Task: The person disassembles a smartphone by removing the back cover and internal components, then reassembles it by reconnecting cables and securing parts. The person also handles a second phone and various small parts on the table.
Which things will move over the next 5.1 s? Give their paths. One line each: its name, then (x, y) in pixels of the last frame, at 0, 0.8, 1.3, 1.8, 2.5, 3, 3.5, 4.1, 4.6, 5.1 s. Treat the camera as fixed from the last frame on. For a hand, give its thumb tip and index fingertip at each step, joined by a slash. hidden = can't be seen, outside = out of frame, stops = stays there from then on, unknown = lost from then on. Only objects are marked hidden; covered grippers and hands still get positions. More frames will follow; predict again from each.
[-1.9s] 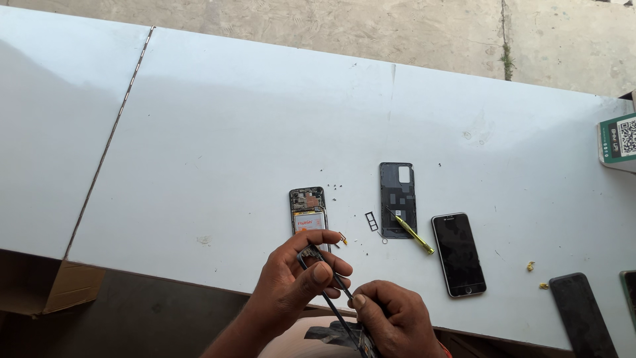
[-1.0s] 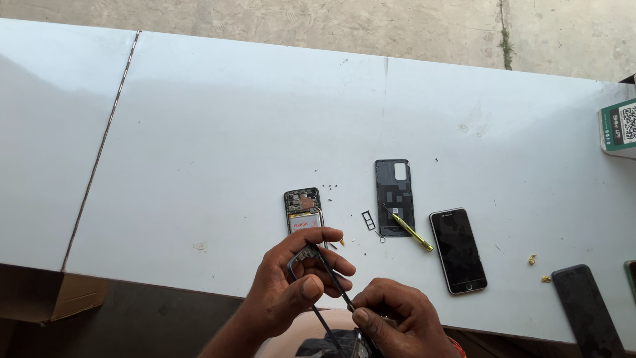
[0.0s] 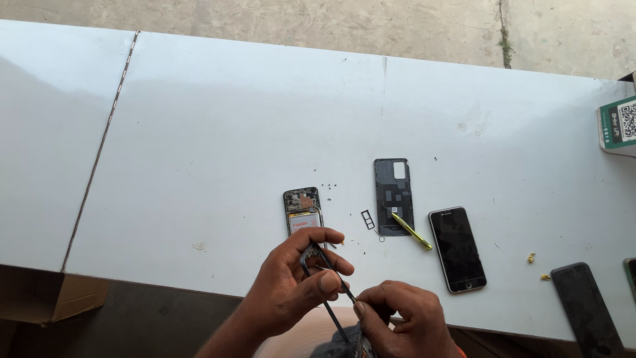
black phone mid-frame: (337, 303) (336, 306) (340, 308) (323, 324) (319, 328) (318, 330) (313, 322) (312, 319) (311, 322) (309, 324)
left hand: (333, 274)/(337, 241) (308, 265)/(334, 243) (286, 259)/(339, 240) (341, 299)/(340, 293) (350, 315)/(341, 295) (348, 316)/(339, 297) (344, 311)/(333, 291) (340, 306)/(330, 282) (335, 306)/(333, 282) (337, 311)/(336, 290)
right hand: (360, 308)/(360, 305) (367, 302)/(363, 310) (371, 305)/(369, 315) (366, 311)/(364, 316) (364, 309)/(360, 316) (363, 313)/(361, 320) (358, 308)/(357, 309) stops

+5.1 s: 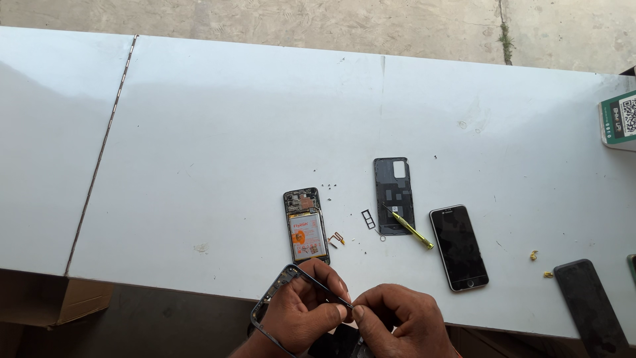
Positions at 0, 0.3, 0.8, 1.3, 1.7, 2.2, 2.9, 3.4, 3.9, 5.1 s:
black phone mid-frame: (312, 324) (316, 322) (316, 321) (317, 315) (315, 318) (321, 313) (324, 309) (328, 307) (324, 309) (315, 299)
left hand: (339, 310)/(338, 290) (341, 307)/(335, 290) (339, 298)/(330, 286) (333, 297)/(324, 281) (333, 290)/(328, 284) (328, 275)/(334, 265) (332, 275)/(336, 272) (334, 276)/(340, 275) (331, 271)/(337, 271) (351, 279)/(350, 285)
right hand: (362, 312)/(360, 305) (361, 307)/(355, 308) (372, 303)/(353, 311) (368, 301)/(349, 313) (347, 303)/(346, 304) (347, 309)/(349, 300) (344, 313)/(345, 304) (343, 313)/(341, 300) (354, 299)/(359, 295) (363, 324)/(368, 320)

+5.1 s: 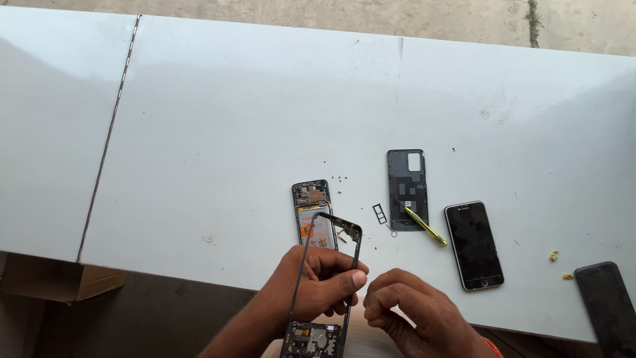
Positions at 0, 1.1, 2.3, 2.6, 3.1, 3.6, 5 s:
black phone mid-frame: (324, 290) (341, 295) (326, 282) (334, 290) (340, 285) (346, 278) (351, 281)
left hand: (361, 273)/(359, 278) (380, 282)/(377, 282) (352, 243)/(356, 252) (349, 249)/(352, 261) (348, 251)/(348, 264) (352, 246)/(351, 260) (358, 249)/(358, 264)
right hand: (372, 317)/(377, 314) (379, 320)/(375, 317) (381, 297)/(383, 283) (379, 297)/(380, 285) (375, 291)/(376, 282) (376, 285)/(378, 275) (375, 282)/(375, 273)

